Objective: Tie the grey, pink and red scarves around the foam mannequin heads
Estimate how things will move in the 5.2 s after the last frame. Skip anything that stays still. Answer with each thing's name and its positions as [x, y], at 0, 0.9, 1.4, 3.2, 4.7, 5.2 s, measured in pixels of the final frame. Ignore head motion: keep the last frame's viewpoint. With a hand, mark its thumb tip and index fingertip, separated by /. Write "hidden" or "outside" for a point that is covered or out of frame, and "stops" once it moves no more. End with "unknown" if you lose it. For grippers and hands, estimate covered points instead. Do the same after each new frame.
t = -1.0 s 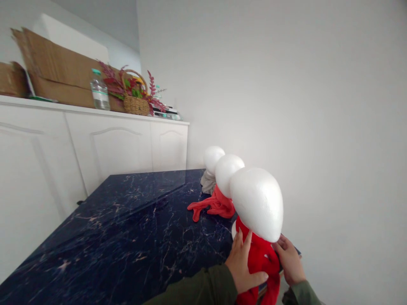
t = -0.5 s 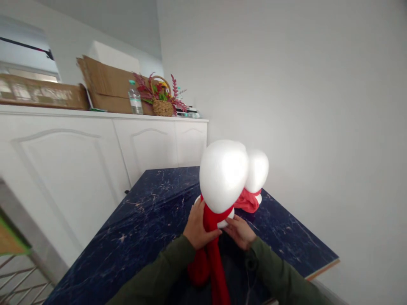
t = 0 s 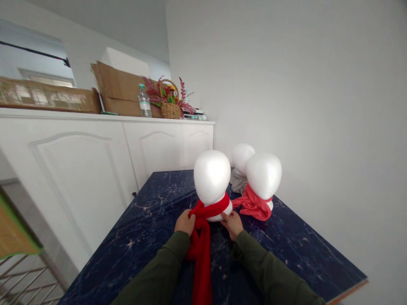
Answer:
white foam mannequin head: [212, 183] [214, 186] [214, 186] [214, 186] [140, 181] [145, 177]
red scarf: [202, 233] [205, 233] [217, 231] [170, 239] [178, 227] [178, 227]
left hand: [195, 215]/[196, 213] [201, 221]/[201, 209] [180, 207]/[177, 204] [172, 192]/[170, 187] [156, 196]/[134, 195] [158, 198]/[139, 198]
right hand: [221, 212]/[224, 209] [214, 211]/[218, 219] [251, 200]/[251, 207] [166, 275]/[171, 241] [210, 226]/[216, 209] [209, 226]/[215, 210]

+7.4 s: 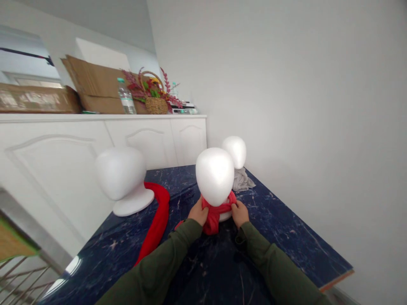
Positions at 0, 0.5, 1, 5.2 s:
white foam mannequin head: [215, 180] [215, 180] [213, 186] [84, 220]
pink scarf: [215, 214] [208, 207] [247, 215] [167, 219]
left hand: [206, 208]/[209, 196] [186, 195]/[182, 189] [214, 215]/[210, 199] [173, 263]/[172, 237]
right hand: [233, 204]/[230, 206] [247, 197]/[246, 199] [265, 190]/[262, 188] [221, 206]/[218, 204]

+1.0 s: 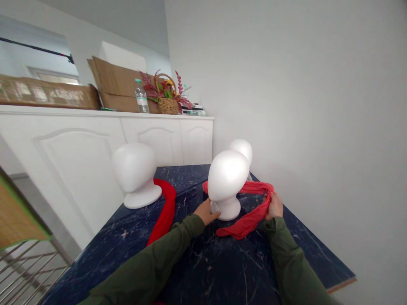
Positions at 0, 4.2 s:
white foam mannequin head: [227, 183] [104, 207]
pink scarf: [252, 215] [175, 214]
left hand: [219, 214]/[216, 198] [183, 252]/[183, 228]
right hand: [270, 192]/[267, 191] [226, 205]/[223, 203]

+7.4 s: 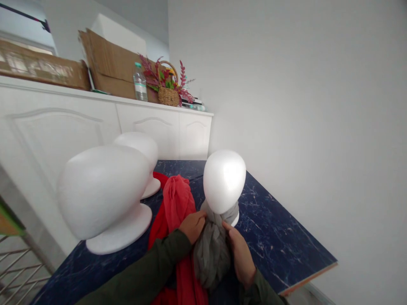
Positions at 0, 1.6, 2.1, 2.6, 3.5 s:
white foam mannequin head: [224, 185] [224, 185] [224, 185] [224, 185] [236, 194]
grey scarf: [212, 243] hidden [351, 243] [289, 297] [193, 248]
left hand: [207, 219]/[208, 225] [195, 202]/[193, 195] [218, 243]/[219, 216] unknown

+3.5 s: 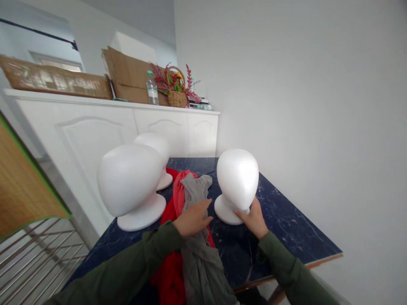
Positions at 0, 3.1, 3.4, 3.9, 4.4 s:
white foam mannequin head: [237, 184] hidden hidden hidden [230, 176]
right hand: [237, 211]/[246, 196] [212, 229]/[209, 228] [212, 229]/[209, 227] [213, 224]/[210, 220] [236, 215]/[240, 191]

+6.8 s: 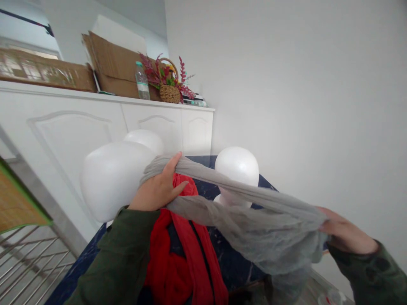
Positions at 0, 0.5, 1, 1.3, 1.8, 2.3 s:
grey scarf: [254, 222] [283, 169] [263, 219] [260, 223] [236, 231] [231, 227]
left hand: [185, 184]/[176, 155] [204, 137]/[200, 125] [215, 194]/[220, 204] [230, 212]/[234, 211] [237, 222]/[241, 215] [235, 222]/[234, 209]
right hand: [314, 228]/[299, 216] [268, 140]/[266, 143] [251, 210]/[256, 196] [257, 212]/[259, 205] [238, 222]/[233, 214] [238, 228]/[237, 213]

